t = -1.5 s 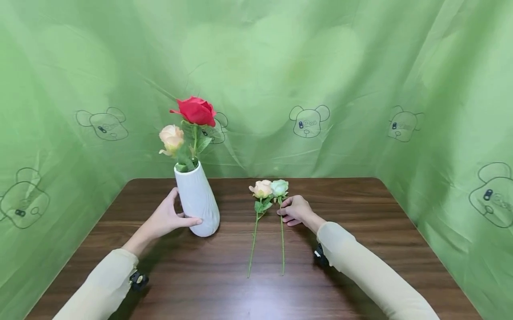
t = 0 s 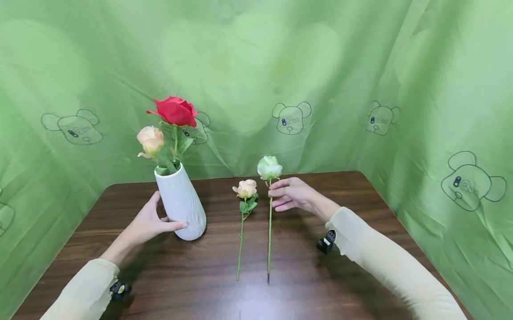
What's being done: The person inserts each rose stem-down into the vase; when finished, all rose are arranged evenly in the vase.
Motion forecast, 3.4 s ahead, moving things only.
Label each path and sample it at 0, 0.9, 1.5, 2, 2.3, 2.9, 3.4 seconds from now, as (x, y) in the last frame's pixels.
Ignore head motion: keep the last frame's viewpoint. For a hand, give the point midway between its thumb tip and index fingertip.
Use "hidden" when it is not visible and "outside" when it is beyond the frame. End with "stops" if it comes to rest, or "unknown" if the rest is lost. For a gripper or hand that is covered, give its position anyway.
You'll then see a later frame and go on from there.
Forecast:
pale green rose: (269, 168) (310, 144) (319, 146) (315, 136) (312, 132) (303, 114) (285, 117)
right hand: (269, 193) (284, 173) (283, 169) (281, 159) (275, 153) (264, 136) (253, 142)

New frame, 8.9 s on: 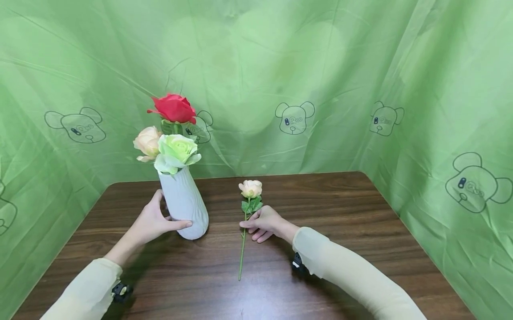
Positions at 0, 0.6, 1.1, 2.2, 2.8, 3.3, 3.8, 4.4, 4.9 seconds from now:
peach rose with leafy stem: (251, 189) (250, 186) (251, 185) (245, 188) (252, 167) (263, 149) (279, 139) (307, 121) (326, 131)
right hand: (242, 227) (243, 223) (244, 222) (248, 215) (254, 202) (265, 188) (272, 178) (279, 164) (279, 160)

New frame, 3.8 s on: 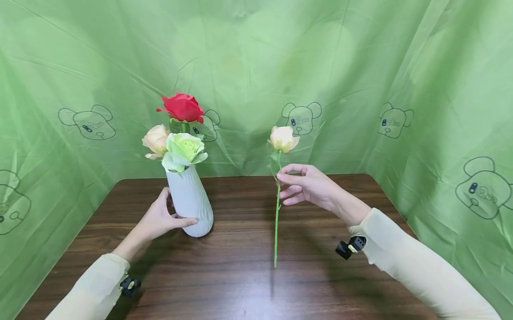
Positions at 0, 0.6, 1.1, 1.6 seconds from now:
peach rose with leafy stem: (283, 140) (309, 124) (330, 131) (334, 127)
right hand: (277, 178) (284, 164) (284, 161) (279, 148)

